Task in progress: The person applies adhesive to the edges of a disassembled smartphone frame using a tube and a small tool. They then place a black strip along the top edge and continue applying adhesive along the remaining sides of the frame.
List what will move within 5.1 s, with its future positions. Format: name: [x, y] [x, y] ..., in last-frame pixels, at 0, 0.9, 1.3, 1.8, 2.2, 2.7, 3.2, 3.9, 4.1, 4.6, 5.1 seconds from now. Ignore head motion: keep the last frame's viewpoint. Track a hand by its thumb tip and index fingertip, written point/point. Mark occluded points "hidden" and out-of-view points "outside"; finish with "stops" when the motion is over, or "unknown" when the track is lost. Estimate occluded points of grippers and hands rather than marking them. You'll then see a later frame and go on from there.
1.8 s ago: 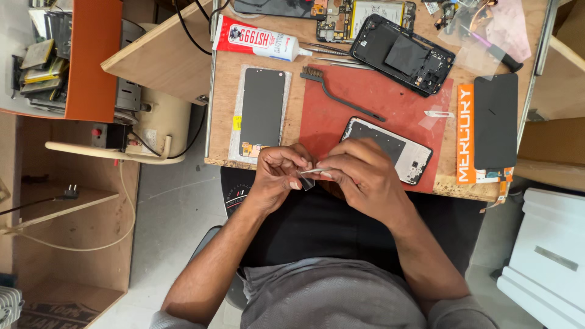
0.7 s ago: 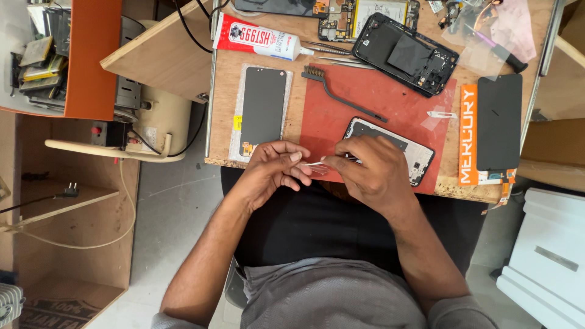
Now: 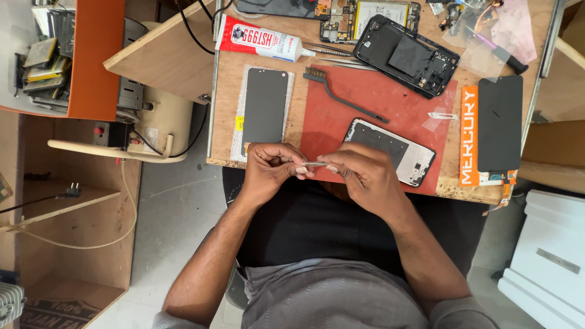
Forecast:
silver and black phone frame: [391, 150] [391, 150] [391, 150] [391, 150] [391, 150] [391, 150] [391, 150] [391, 150] [391, 150] [391, 150] [437, 157]
flat metal scraping tool: [324, 164] [338, 157] [339, 157] [338, 155] [336, 162] [345, 146] [354, 144] [411, 113] [471, 141] [547, 125] [447, 143]
small clear plastic film: [311, 166] [314, 157] [306, 151] [305, 151] [300, 157] [300, 168] [298, 158] hidden hidden hidden hidden
left hand: [304, 164]/[303, 163] [303, 165]/[299, 164] [293, 157]/[288, 156] [290, 157]/[285, 156] [288, 158]/[281, 157] [291, 158]/[286, 158] [291, 143]/[291, 147] [307, 140]/[307, 144] [350, 132]/[348, 136] [393, 96]/[387, 94] [377, 158]/[353, 129]
right hand: [335, 161]/[322, 155] [329, 159]/[326, 149] [330, 157]/[326, 148] [331, 154]/[324, 147] [325, 165]/[331, 160] [339, 148]/[343, 144] [346, 148]/[347, 137] [409, 127]/[411, 121] [473, 137]/[476, 111] [533, 116]/[510, 122] [433, 130]/[425, 120]

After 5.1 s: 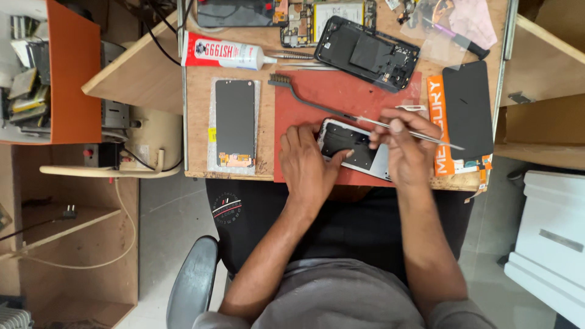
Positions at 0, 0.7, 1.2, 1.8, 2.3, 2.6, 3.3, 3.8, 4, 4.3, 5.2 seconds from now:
silver and black phone frame: [358, 149] [330, 129] [329, 125] [330, 126] [328, 125] [326, 125] [328, 122] [327, 121] [327, 121] [327, 120] [331, 122]
flat metal scraping tool: [409, 133] [378, 151] [367, 154] [372, 146] [364, 153] [369, 147] [356, 156] [350, 159] stops
left hand: [347, 154]/[318, 129] [338, 135]/[330, 115] [336, 136]/[330, 122] [335, 136]/[329, 123] [334, 136]/[329, 125] [334, 135]/[329, 125] [332, 134]/[327, 120] [330, 133]/[326, 120] stops
right hand: [394, 121]/[387, 112] [355, 137]/[355, 132] [340, 137]/[340, 131] [347, 135]/[348, 130] [334, 139]/[336, 132] [342, 137]/[344, 130] [339, 144]/[338, 138] [333, 147]/[331, 143] [333, 147]/[334, 142] [334, 146]/[335, 142] [330, 147]/[329, 144]

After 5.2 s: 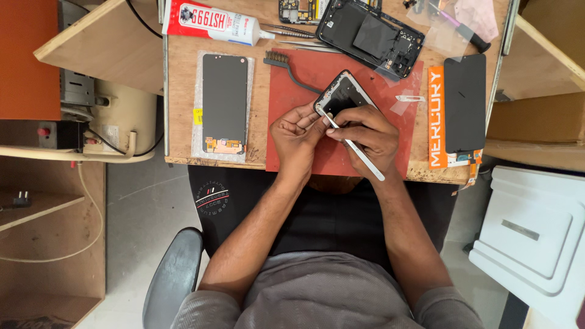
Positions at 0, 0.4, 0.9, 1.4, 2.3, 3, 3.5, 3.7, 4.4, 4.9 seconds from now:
silver and black phone frame: [351, 104] [354, 115] [334, 125] [323, 132] [306, 141] [333, 146] [330, 145] [330, 145] [326, 144] [325, 146]
red and white adhesive tube: [214, 22] [214, 22] [214, 22] [214, 22] [233, 2] [339, 108] [338, 106] [339, 107] [337, 106] [334, 107]
flat metal scraping tool: [355, 147] [401, 125] [432, 130] [376, 106] hidden [393, 104] stops
small white tube cap: [268, 36] [268, 36] [268, 36] [268, 36] [297, 28] [381, 128] [384, 122] [384, 125] [392, 108] hidden
left hand: [326, 116]/[324, 101] [326, 115]/[323, 101] [302, 121]/[296, 113] [309, 126]/[299, 106] [284, 143]/[290, 87] [326, 152]/[322, 93] [325, 148]/[320, 87] [325, 149]/[322, 87] [321, 150]/[318, 85] [320, 151]/[315, 86]
right hand: [330, 133]/[330, 130] [381, 110]/[380, 105] [424, 111]/[427, 92] [375, 110]/[379, 102] [268, 32]/outside [387, 123]/[385, 132] [376, 130]/[385, 108] [384, 125]/[390, 115] [397, 116]/[399, 103] [397, 129]/[399, 118]

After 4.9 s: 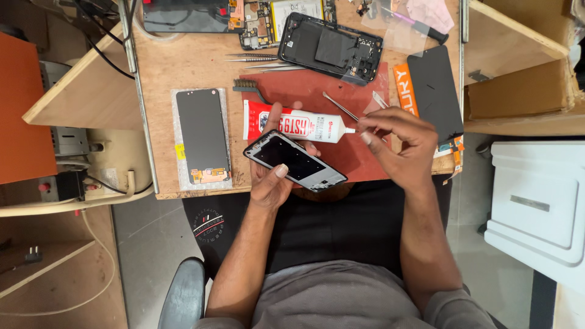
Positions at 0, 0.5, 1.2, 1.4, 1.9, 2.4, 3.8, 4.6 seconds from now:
silver and black phone frame: [295, 161] [299, 162] [298, 161] [297, 162] [298, 170] [301, 180] [291, 166] [286, 162]
red and white adhesive tube: [295, 124] [297, 125] [295, 124] [295, 124] [298, 135] [310, 146] [381, 68] [321, 163]
left hand: [289, 168]/[279, 105] [297, 170]/[285, 113] [292, 169]/[283, 113] [289, 168]/[282, 110] [304, 182]/[295, 125] [315, 195]/[315, 137] [287, 168]/[286, 110] [297, 153]/[278, 107]
right hand: [365, 132]/[364, 122] [360, 125]/[363, 119] [397, 121]/[393, 136] [373, 123]/[373, 129] [365, 135]/[366, 130] [375, 155]/[374, 152] [408, 116]/[386, 97] [290, 163]/[303, 130]

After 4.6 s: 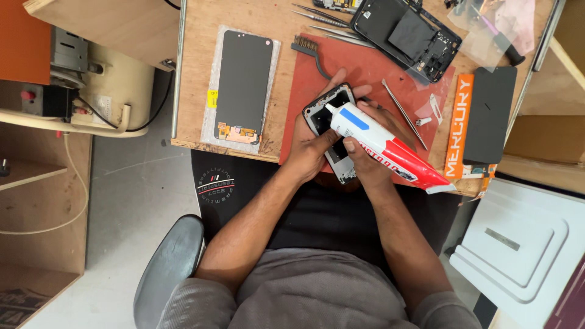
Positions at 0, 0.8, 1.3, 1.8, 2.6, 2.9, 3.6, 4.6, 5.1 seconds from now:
silver and black phone frame: [333, 135] [333, 136] [334, 136] [334, 136] [337, 134] [337, 134] [345, 147] [344, 163] [345, 162]
red and white adhesive tube: [386, 146] [382, 147] [384, 146] [387, 147] [391, 146] [390, 146] [475, 72] [345, 113] [344, 114]
small white tube cap: [423, 122] [423, 122] [423, 122] [423, 122] [423, 122] [423, 122] hidden [409, 134] [400, 145]
left hand: [350, 128]/[344, 72] [346, 141]/[346, 78] [345, 141]/[347, 78] [343, 143]/[348, 79] [343, 143]/[349, 77] [344, 142]/[348, 80] [349, 147]/[361, 84] [353, 165]/[378, 104] [354, 165]/[376, 111]
right hand: [342, 137]/[362, 106] [338, 135]/[361, 104] [338, 137]/[361, 103] [341, 135]/[366, 104] [346, 134]/[371, 101] [345, 134]/[371, 103] [445, 96]/[464, 70] [411, 135]/[417, 126] [401, 148]/[405, 141]

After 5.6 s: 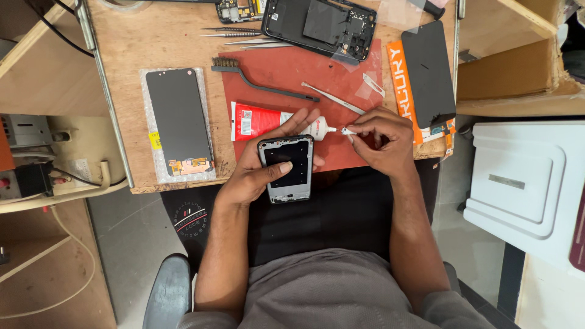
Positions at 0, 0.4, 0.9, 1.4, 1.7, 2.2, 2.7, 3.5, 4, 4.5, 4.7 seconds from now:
silver and black phone frame: [287, 169] [288, 169] [289, 168] [291, 169] [292, 168] [294, 166] [298, 166] [337, 149] [351, 180] [363, 186] [360, 188]
small white tube cap: [348, 132] [349, 131] [348, 131] [335, 130] [338, 130] [338, 130] [338, 130] hidden hidden hidden hidden
thin black strip: hidden hidden hidden hidden hidden hidden hidden [379, 136] [391, 167] [398, 182] [411, 198]
left hand: [294, 168]/[303, 111] [292, 168]/[304, 111] [293, 168]/[305, 111] [296, 168]/[309, 113] [296, 168]/[309, 111] [302, 162]/[305, 126] [308, 156]/[300, 122] [346, 126]/[318, 78] [370, 179]/[377, 171] [392, 187]/[381, 176] [391, 190]/[378, 180]
right hand: [350, 134]/[351, 128] [350, 133]/[352, 126] [348, 133]/[351, 126] [336, 131]/[337, 124] [342, 127]/[348, 112] [433, 71]/[437, 59] [434, 67]/[434, 67] [399, 133]/[437, 126] [403, 159]/[458, 160] [392, 189]/[458, 185] [421, 179]/[471, 165]

